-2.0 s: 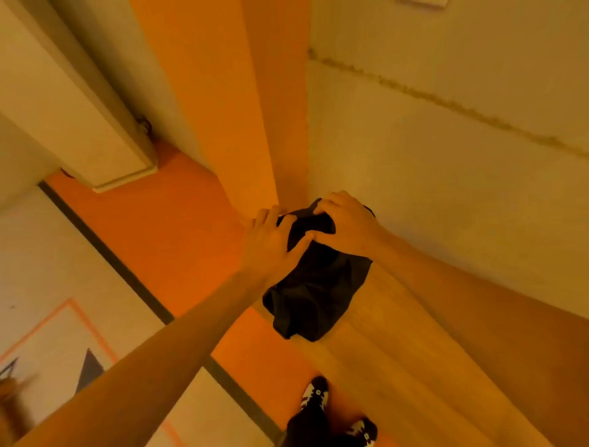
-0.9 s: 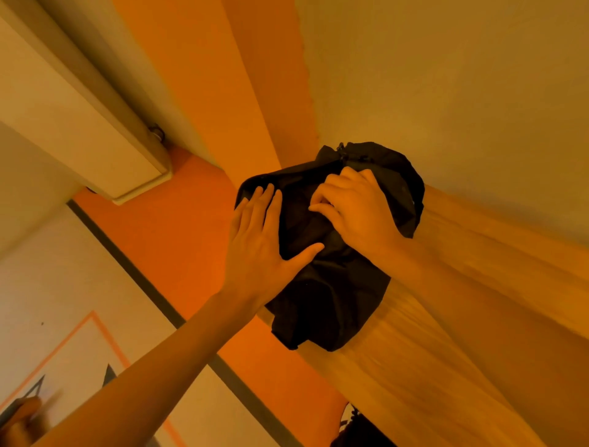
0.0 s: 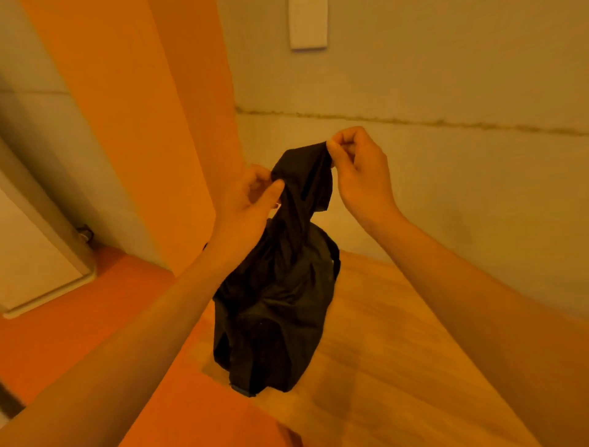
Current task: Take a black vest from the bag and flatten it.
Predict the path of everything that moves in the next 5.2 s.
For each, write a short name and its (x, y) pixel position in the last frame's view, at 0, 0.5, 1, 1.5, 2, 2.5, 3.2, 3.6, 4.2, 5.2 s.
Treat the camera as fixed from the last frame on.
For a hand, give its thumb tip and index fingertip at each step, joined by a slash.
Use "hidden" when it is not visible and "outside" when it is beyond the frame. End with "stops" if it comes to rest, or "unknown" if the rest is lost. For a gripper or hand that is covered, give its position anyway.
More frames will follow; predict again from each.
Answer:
black sleeveless vest: (299, 198) (440, 184) outside (491, 346) (527, 324) (509, 330) (498, 381) (561, 343) (556, 401) (512, 384)
left hand: (279, 184)/(280, 191) (461, 15)/(463, 62) (559, 83)/(553, 85) (560, 213)/(539, 209) (497, 181)/(473, 189) (431, 181)/(423, 192) (523, 214)/(511, 218) (472, 290)/(482, 292) (530, 272)/(545, 254) (412, 266)/(421, 264)
right hand: (333, 141)/(331, 146) (545, 2)/(534, 8) outside (532, 258)/(539, 254) outside outside (518, 266)/(534, 274) outside outside outside

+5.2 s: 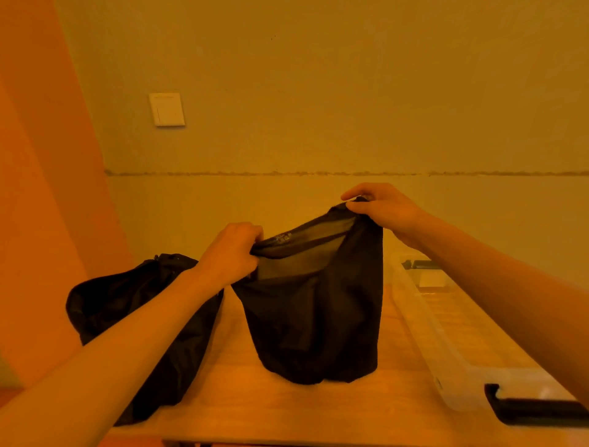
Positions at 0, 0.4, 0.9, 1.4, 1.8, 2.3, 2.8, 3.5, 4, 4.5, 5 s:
black sleeveless vest: (315, 304) (314, 292) (315, 292) (312, 305) (336, 301) (317, 274) (319, 232) (327, 171) (345, 186) (324, 197) (314, 205)
left hand: (254, 255)/(257, 250) (239, 234)/(240, 241) (250, 199)/(254, 197) (247, 251)/(248, 250) (270, 279)/(280, 279) (251, 180)/(247, 158) (236, 87)/(233, 76) outside outside outside outside
right hand: (350, 203)/(341, 199) (373, 191)/(369, 197) (378, 203)/(368, 208) (371, 214)/(367, 204) (377, 191)/(374, 173) (388, 168)/(394, 152) (405, 84)/(408, 72) outside outside outside outside

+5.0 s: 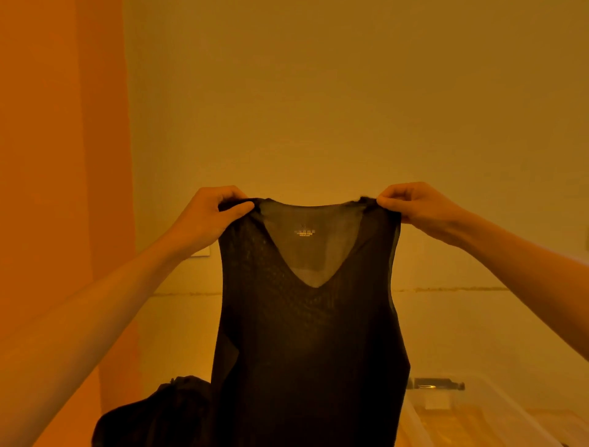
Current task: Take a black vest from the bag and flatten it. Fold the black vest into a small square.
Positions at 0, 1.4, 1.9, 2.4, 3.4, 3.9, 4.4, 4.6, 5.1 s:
black sleeveless vest: (311, 355) outside outside outside outside outside outside outside outside
left hand: (252, 200)/(256, 206) (268, 363)/(268, 367) (272, 371)/(270, 374) (274, 366)/(272, 369) outside outside outside outside outside
right hand: (379, 201)/(376, 211) (345, 351)/(347, 357) (341, 366)/(343, 371) (338, 362)/(342, 366) outside outside outside outside outside

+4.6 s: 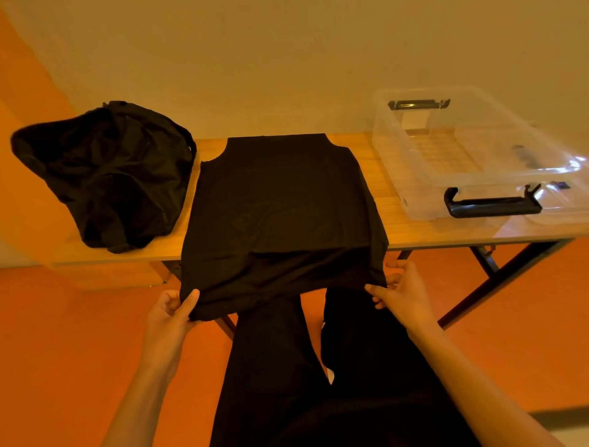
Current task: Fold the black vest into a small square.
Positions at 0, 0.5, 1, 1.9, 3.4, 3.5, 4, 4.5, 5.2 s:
black sleeveless vest: (283, 219) (287, 222) (283, 160) (289, 222) (289, 230) (289, 232) (287, 209) (285, 191) (288, 190)
left hand: (197, 293)/(197, 298) (191, 295)/(197, 298) (174, 207)/(174, 211) (176, 289)/(177, 288) (182, 326)/(183, 317) (188, 333)/(184, 325) (157, 220)/(159, 214) (187, 146)/(185, 148) (205, 146)/(202, 154)
right hand: (368, 283)/(384, 268) (399, 280)/(393, 284) (417, 202)/(407, 212) (414, 270)/(406, 263) (420, 300)/(414, 285) (425, 302)/(412, 289) (418, 188)/(409, 186) (369, 147)/(371, 154) (363, 137)/(362, 148)

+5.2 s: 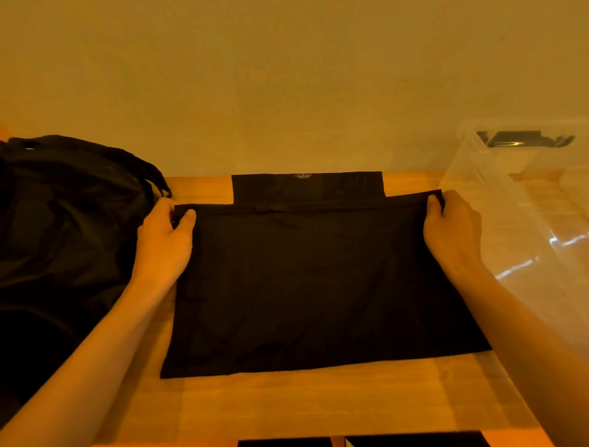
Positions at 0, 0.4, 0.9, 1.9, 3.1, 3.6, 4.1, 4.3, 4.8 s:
black sleeveless vest: (318, 277) (315, 271) (314, 267) (319, 343) (323, 326) (324, 330) (319, 317) stops
left hand: (190, 207)/(186, 215) (199, 198)/(190, 199) (208, 194)/(195, 199) (248, 375)/(212, 308) (193, 256)/(184, 250) (189, 239)/(178, 248) (191, 211)/(182, 213) (277, 248)/(249, 211) (242, 272)/(211, 236)
right hand: (436, 194)/(430, 207) (429, 184)/(430, 187) (418, 187)/(426, 187) (414, 352)/(417, 288) (439, 245)/(445, 234) (449, 235)/(453, 231) (444, 202)/(448, 197) (357, 241)/(366, 215) (382, 244)/(394, 211)

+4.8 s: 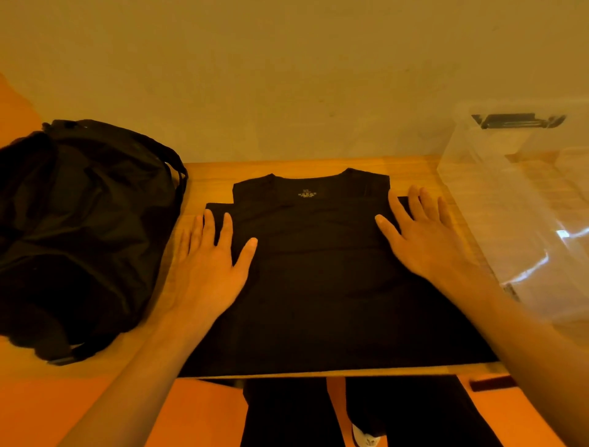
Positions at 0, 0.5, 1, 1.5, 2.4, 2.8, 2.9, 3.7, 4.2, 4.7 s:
black sleeveless vest: (320, 277) (320, 277) (320, 277) (320, 277) (320, 277) (325, 278) (325, 278) (329, 289) stops
left hand: (254, 238)/(225, 210) (258, 304)/(225, 254) (266, 343)/(233, 284) (268, 343)/(239, 288) (255, 179)/(248, 173) (256, 188)/(252, 180) (256, 189)/(252, 185) (255, 211)/(258, 203) (246, 229)/(255, 218) (270, 219)/(255, 191)
right hand: (381, 215)/(394, 188) (399, 272)/(407, 233) (402, 317)/(408, 262) (218, 228)/(227, 196) (372, 172)/(371, 163) (353, 175)/(365, 175) (356, 173)/(363, 172) (374, 200)/(375, 195) (391, 226)/(376, 221) (351, 206)/(361, 182)

